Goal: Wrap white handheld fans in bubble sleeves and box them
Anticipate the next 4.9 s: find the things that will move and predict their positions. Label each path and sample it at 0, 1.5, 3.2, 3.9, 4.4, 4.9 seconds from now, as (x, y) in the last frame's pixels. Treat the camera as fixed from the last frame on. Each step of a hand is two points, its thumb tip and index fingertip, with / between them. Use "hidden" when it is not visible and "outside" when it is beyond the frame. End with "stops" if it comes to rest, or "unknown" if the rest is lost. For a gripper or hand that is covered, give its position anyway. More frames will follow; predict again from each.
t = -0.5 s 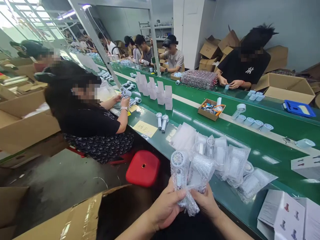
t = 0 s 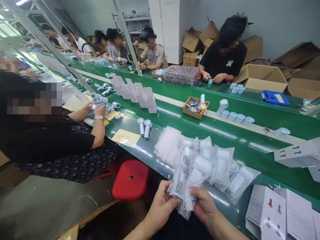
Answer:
bubble-wrapped white fan: (178, 183) (152, 132) hidden (146, 135) (159, 107) (204, 124)
bubble-wrapped white fan: (195, 179) (147, 97) (271, 133) hidden hidden hidden
small white product box: (151, 101) (148, 104) (263, 137) (267, 140) (269, 142) (269, 142)
small white product box: (142, 97) (142, 97) (142, 97) (149, 103) (169, 113) (199, 130)
left hand: (181, 199)/(178, 184) (143, 97)/(145, 96) unknown
right hand: (188, 190)/(185, 174) (150, 111)/(151, 99) (270, 138)/(277, 133) (146, 103)/(146, 92) (166, 111)/(167, 101) (203, 128)/(204, 115)

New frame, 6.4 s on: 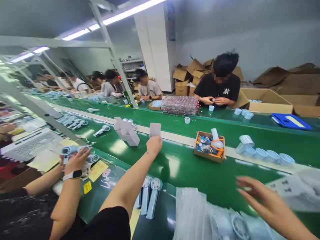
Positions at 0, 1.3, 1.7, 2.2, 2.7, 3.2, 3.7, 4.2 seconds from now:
small white product box: (155, 131) (247, 176) (245, 177) (246, 180) (250, 186) (259, 173) (280, 186) (280, 186)
bubble-wrapped white fan: (220, 225) (220, 225) (233, 237) (260, 174) (268, 182) (261, 173) (283, 183) (283, 183)
white handheld fan: (154, 196) (154, 196) (154, 196) (154, 196) (154, 196) (154, 196) (154, 196) (178, 217)
left hand: (166, 138)/(164, 136) outside outside (260, 176)/(252, 172) (277, 179)/(272, 172) (236, 185)/(230, 182) (170, 211)/(166, 212) (180, 231)/outside

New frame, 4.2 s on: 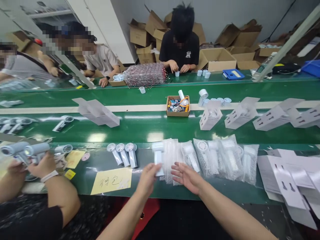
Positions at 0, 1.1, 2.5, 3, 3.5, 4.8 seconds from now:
white handheld fan: (158, 157) (211, 174) (203, 171) (218, 187) (220, 189) (212, 180)
clear bubble sleeve: (173, 159) (187, 169) (191, 167) (193, 159) (199, 158) (218, 182)
left hand: (160, 162)/(160, 169) (188, 170)/(190, 171) (192, 184)/(193, 184) (195, 168)/(197, 169) (199, 177)/(201, 178) (199, 176)/(199, 171)
right hand: (177, 166)/(176, 167) (211, 165)/(206, 167) (204, 164)/(202, 164) (218, 180)/(204, 170) (214, 179)/(208, 174) (226, 172)/(215, 168)

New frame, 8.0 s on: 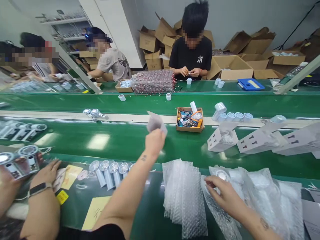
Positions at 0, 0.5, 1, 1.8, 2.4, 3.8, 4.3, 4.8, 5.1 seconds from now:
small white product box: (156, 124) (185, 138) (187, 139) (189, 141) (195, 137) (215, 139) stops
bubble-wrapped white fan: (219, 207) (223, 208) (210, 177) (193, 135) (196, 136) (217, 141) stops
white handheld fan: (134, 178) (134, 178) (134, 178) (134, 178) (134, 178) outside outside outside outside
clear bubble sleeve: hidden hidden hidden (203, 209) (203, 209) (218, 199) (223, 214) (222, 212) (241, 226)
left hand: (161, 132)/(159, 135) (212, 184)/(206, 181) unknown
right hand: (208, 187)/(203, 183) (227, 164)/(223, 159) (191, 148)/(191, 131) (191, 148)/(188, 135) (200, 145)/(195, 132) outside outside/(245, 225) (250, 234)/(253, 236) outside

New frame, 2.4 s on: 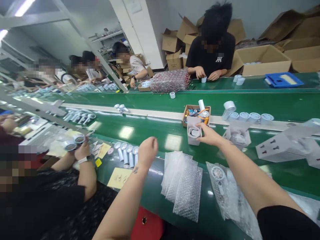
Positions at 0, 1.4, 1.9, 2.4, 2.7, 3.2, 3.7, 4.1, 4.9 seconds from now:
small white product box: (194, 132) (209, 137) stops
bubble-wrapped white fan: (194, 131) (211, 138) stops
white handheld fan: (136, 155) outside outside outside (227, 236) (211, 222) (209, 195) (210, 192) (212, 187)
clear bubble sleeve: (189, 193) (203, 187) (200, 196) (204, 198) (219, 213) (209, 218) (209, 193) (210, 191) (212, 186)
white handheld fan: (130, 155) (130, 155) (130, 155) (130, 155) (130, 155) (130, 155) (146, 158) (214, 205) outside
clear bubble sleeve: hidden hidden hidden hidden hidden hidden (185, 181) (185, 181) (200, 191)
left hand: (156, 141)/(156, 142) (200, 206)/(202, 209) (219, 236)/outside (221, 222)/(225, 226) (213, 218)/(213, 224) (202, 219)/(204, 223) (151, 163)/(150, 170) (182, 208)/(184, 206) (204, 221)/(208, 226)
right hand: (197, 140)/(194, 128) (219, 234)/(216, 225) (227, 229)/(224, 214) (227, 223)/(230, 226) (234, 230)/(244, 238) (206, 212)/(205, 202) (206, 198)/(208, 191) (213, 198)/(212, 195) (218, 227)/(213, 210)

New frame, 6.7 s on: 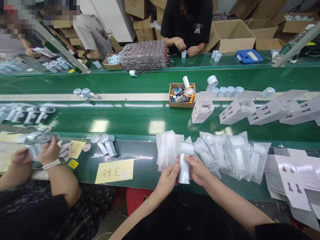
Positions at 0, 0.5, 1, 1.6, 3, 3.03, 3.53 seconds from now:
white handheld fan: (185, 162) hidden hidden (210, 190) (223, 180) (224, 179) (223, 147)
clear bubble sleeve: (169, 150) (170, 159) (178, 167) (193, 163) (237, 190) (247, 194) (222, 148)
left hand: (175, 165)/(177, 170) (179, 175)/(178, 172) (190, 168)/(185, 172) (194, 178)/(197, 180) (228, 187)/(228, 191) (236, 192)/(236, 197) (138, 150)/(139, 150)

